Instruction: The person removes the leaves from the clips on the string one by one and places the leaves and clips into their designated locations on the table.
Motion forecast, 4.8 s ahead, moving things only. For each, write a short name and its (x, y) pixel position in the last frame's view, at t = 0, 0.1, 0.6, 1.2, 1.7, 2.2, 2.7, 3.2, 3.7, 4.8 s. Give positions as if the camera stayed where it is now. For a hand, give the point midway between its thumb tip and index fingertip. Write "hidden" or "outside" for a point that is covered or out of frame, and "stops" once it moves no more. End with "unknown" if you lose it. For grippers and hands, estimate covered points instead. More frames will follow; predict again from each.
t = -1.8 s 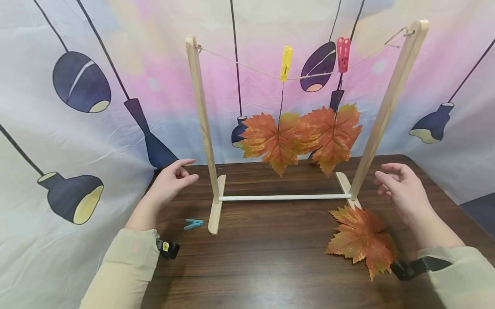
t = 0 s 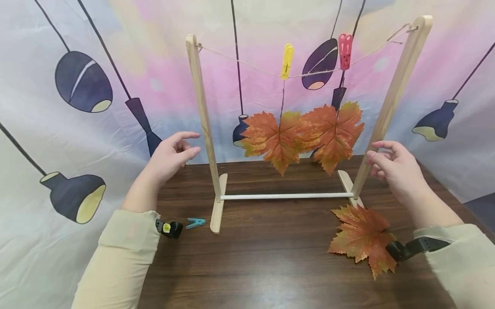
left hand: (193, 142) (195, 142) (205, 138) (218, 130) (226, 123) (227, 117) (220, 113) (233, 106) (254, 99) (275, 77)
right hand: (364, 150) (363, 150) (360, 145) (353, 140) (347, 137) (343, 132) (333, 128) (322, 124) (312, 120) (291, 111)

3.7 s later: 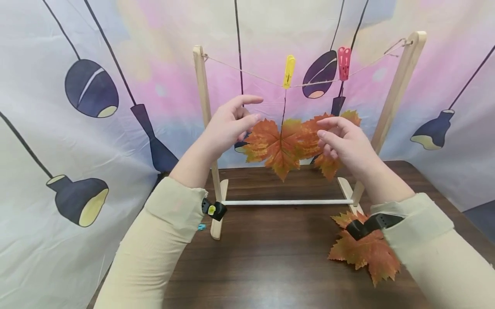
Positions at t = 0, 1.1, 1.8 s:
left hand: (257, 107) (277, 86) (282, 71)
right hand: (312, 127) (293, 119) (282, 116)

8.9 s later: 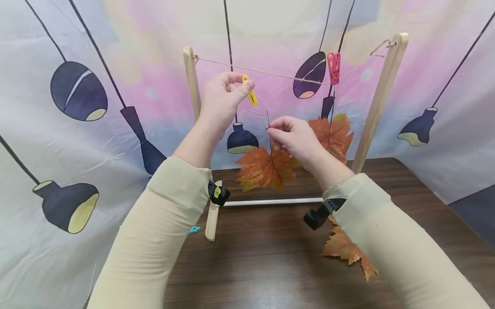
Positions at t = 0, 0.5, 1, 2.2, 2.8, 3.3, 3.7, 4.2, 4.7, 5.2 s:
yellow clothespin: (250, 91) (254, 110) (254, 126) (252, 143) (244, 150) (235, 155) (230, 158) (229, 165) (221, 172) (212, 177)
orange maple leaf: (268, 168) (267, 177) (268, 183) (292, 197) (311, 194) (329, 197) (338, 199) (344, 201) (347, 203) (351, 207)
left hand: (245, 80) (249, 101) (250, 116) (247, 134) (240, 143) (230, 147) (225, 151) (223, 158) (214, 164) (204, 170)
right hand: (261, 129) (262, 139) (264, 148) (288, 161) (311, 160) (328, 163) (339, 163) (348, 168) (359, 170) (371, 174)

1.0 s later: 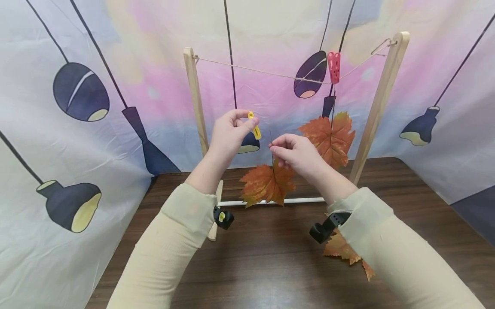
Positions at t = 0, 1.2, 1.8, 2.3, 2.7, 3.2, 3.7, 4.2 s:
yellow clothespin: (254, 125) (253, 143) (245, 150) (236, 155) (231, 158) (230, 165) (222, 171) (213, 177)
orange maple leaf: (269, 183) (293, 197) (312, 194) (330, 197) (339, 199) (345, 201) (348, 203) (352, 207)
left hand: (250, 116) (248, 134) (241, 142) (231, 147) (226, 151) (224, 158) (215, 163) (205, 170)
right hand: (264, 148) (289, 160) (312, 159) (329, 163) (339, 163) (349, 167) (360, 170) (372, 173)

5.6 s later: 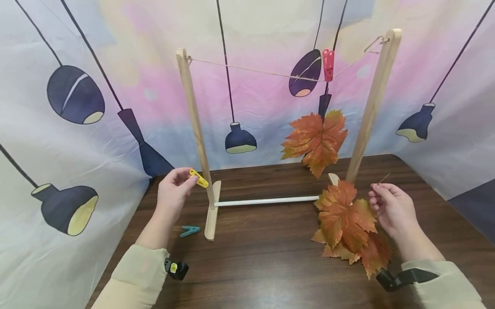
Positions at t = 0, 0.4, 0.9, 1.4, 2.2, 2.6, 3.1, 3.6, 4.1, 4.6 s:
yellow clothespin: (199, 179) (195, 186) (191, 193) (191, 200) (189, 211) (188, 217) (187, 223) (185, 226) (186, 231) (186, 236)
orange maple leaf: (344, 215) (344, 221) (343, 224) (344, 226) stops
left hand: (189, 174) (183, 182) (178, 191) (178, 197) (175, 213) (174, 219) (174, 223) (172, 227) (172, 230) (171, 237)
right hand: (371, 188) (371, 193) (371, 196) (373, 200) (376, 204) (377, 206) stops

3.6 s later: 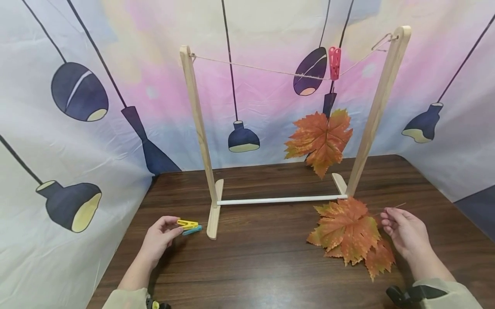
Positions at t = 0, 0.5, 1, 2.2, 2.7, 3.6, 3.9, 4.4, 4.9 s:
yellow clothespin: (187, 224) (188, 229) (188, 234) (191, 241) stops
left hand: (174, 225) (175, 228) (174, 235) (178, 244) (178, 244) (178, 243) (178, 241) (176, 237) (176, 230)
right hand: (380, 210) (381, 211) (381, 210) (382, 214) (381, 216) (382, 218) (383, 217) (389, 217) (393, 215)

